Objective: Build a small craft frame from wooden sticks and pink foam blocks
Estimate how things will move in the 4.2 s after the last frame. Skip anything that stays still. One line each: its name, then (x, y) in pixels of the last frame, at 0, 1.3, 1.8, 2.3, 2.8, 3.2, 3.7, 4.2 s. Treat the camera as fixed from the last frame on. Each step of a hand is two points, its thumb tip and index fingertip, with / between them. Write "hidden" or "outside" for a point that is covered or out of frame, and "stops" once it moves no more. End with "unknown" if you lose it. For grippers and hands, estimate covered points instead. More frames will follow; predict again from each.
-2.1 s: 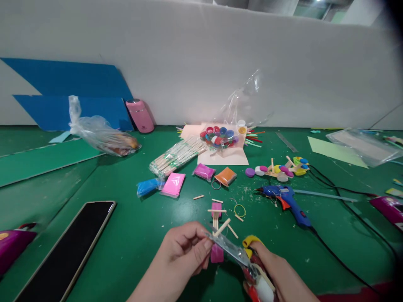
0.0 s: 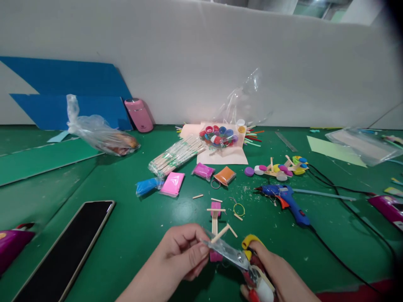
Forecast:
red and yellow handled scissors: (252, 273) (250, 268) (262, 257) (270, 219) stops
long wooden stick: (210, 243) (210, 238) (197, 232) (206, 230) (161, 269) (160, 284) (162, 295) (161, 295)
left hand: (213, 242)/(211, 257) (215, 239)/(212, 256) (201, 227)/(203, 243) (208, 233)/(209, 248) (213, 254)/(216, 267) (209, 269)/(217, 270) (212, 267)/(218, 264) (211, 266)/(217, 263)
right hand: (249, 293)/(245, 265) (249, 292)/(243, 258) (257, 274)/(255, 254) (279, 235)/(284, 216) (234, 250)/(223, 236) (228, 263)/(223, 264) (230, 263)/(222, 263) (230, 261)/(221, 260)

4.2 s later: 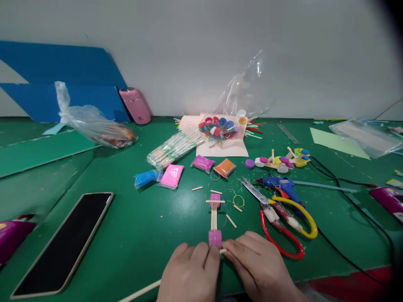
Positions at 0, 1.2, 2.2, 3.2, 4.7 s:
long wooden stick: (158, 284) (147, 245) (151, 218) (158, 217) (158, 217)
short wooden stick piece: hidden (228, 244) (227, 218) (231, 229) (223, 234)
short wooden stick piece: (231, 221) (231, 221) hidden (238, 232) (226, 238)
left hand: (209, 256)/(216, 253) (198, 222)/(204, 223) (191, 206)/(192, 203) (236, 236)/(245, 239) (230, 233)/(231, 241)
right hand: (228, 251)/(219, 249) (230, 243)/(223, 257) (234, 220)/(231, 223) (233, 241)/(228, 234) (223, 256)/(218, 224)

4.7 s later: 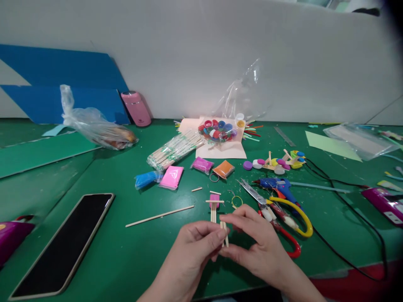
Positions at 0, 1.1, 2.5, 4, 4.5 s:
short wooden stick piece: (226, 234) (221, 228) (226, 232) (198, 197) (197, 191)
left hand: (229, 230)/(230, 238) (225, 224)/(223, 234) (228, 230)/(227, 240) (197, 198)/(197, 206) (192, 195)/(194, 200)
right hand: (223, 252)/(218, 222) (217, 252)/(217, 210) (223, 249)/(220, 222) (242, 210)/(237, 204) (285, 193)/(286, 189)

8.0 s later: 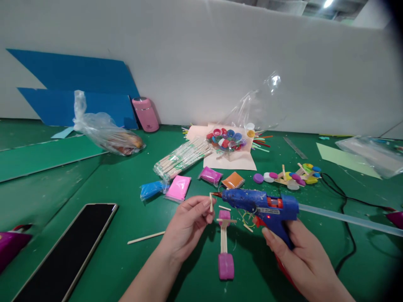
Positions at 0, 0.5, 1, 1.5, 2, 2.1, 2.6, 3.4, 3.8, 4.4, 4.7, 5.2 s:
short wooden stick piece: (211, 202) (211, 202) (211, 202) (211, 202) (210, 201) (211, 201) (210, 201) (212, 203) (213, 204) (212, 203) (211, 202) (192, 188)
blue hot glue gun: (271, 208) (270, 208) (270, 210) (270, 214) (271, 216) (271, 217) (273, 220) (272, 212) (272, 208) (272, 214) (271, 220) (302, 200)
left hand: (213, 202)/(213, 203) (211, 202)/(213, 202) (212, 202)/(213, 204) (210, 201)/(212, 202) (210, 201)/(213, 202) (210, 201)/(213, 201) (211, 201)/(213, 200) (213, 203)/(213, 205) (214, 205)/(214, 207) (213, 203)/(213, 205) (212, 203)/(214, 202) (193, 189)/(194, 189)
right hand: (265, 233)/(262, 229) (265, 231)/(262, 225) (266, 232)/(264, 229) (268, 235)/(271, 245) (270, 240)/(264, 236) (269, 241)/(264, 237) (271, 246)/(264, 236) (269, 234)/(266, 232) (268, 231)/(264, 224) (270, 237)/(265, 233) (270, 243)/(266, 238) (310, 212)/(306, 211)

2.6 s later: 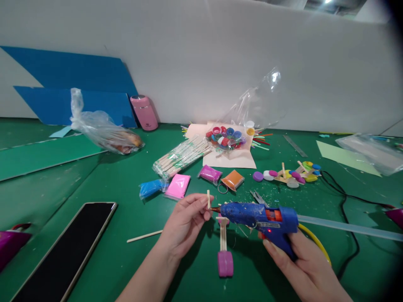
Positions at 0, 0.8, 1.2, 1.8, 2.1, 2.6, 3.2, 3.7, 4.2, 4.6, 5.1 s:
short wooden stick piece: (208, 200) (210, 202) (211, 204) (210, 203) (210, 201) (190, 188) (188, 187) (180, 184) (195, 191) (199, 194) (199, 195)
short wooden stick piece: hidden hidden hidden hidden hidden (203, 210) (203, 210) (202, 202) (201, 194) stops
blue hot glue gun: (271, 220) (270, 211) (271, 207) (270, 214) (270, 219) (301, 198) (293, 209) stops
left hand: (209, 200)/(211, 199) (211, 202)/(211, 204) (213, 204)/(212, 206) (211, 202)/(211, 204) (210, 202)/(212, 201) (191, 188)/(192, 188) (188, 187)/(189, 187) (184, 185)/(184, 186) (196, 191)/(197, 193) (202, 195)/(204, 199) (202, 195)/(204, 200)
right hand: (269, 245)/(262, 235) (267, 233)/(265, 231) (266, 230)/(262, 222) (268, 236)/(264, 232) (268, 241)/(264, 237) (309, 211)/(305, 209) (222, 201)/(217, 203) (205, 208)/(203, 213) (201, 193)/(202, 192) stops

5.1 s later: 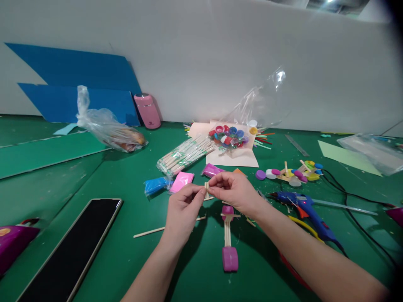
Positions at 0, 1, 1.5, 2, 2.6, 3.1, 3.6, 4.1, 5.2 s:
short wooden stick piece: (205, 190) (203, 189) (208, 193) (210, 194) (213, 189) stops
short wooden stick piece: (208, 190) (206, 189) (210, 193) (212, 194) (215, 189) stops
left hand: (209, 191)/(211, 195) (205, 188)/(206, 191) (209, 192)/(212, 194) (210, 193)/(214, 194) (218, 199)/(219, 196) (219, 201)/(222, 200) (220, 201)/(223, 201) (219, 201)/(222, 201) (217, 199)/(220, 200)
right hand: (207, 191)/(209, 187) (210, 187)/(208, 185) (208, 190)/(206, 188) (209, 190)/(209, 190) (212, 193)/(213, 189) (213, 197)/(211, 193) stops

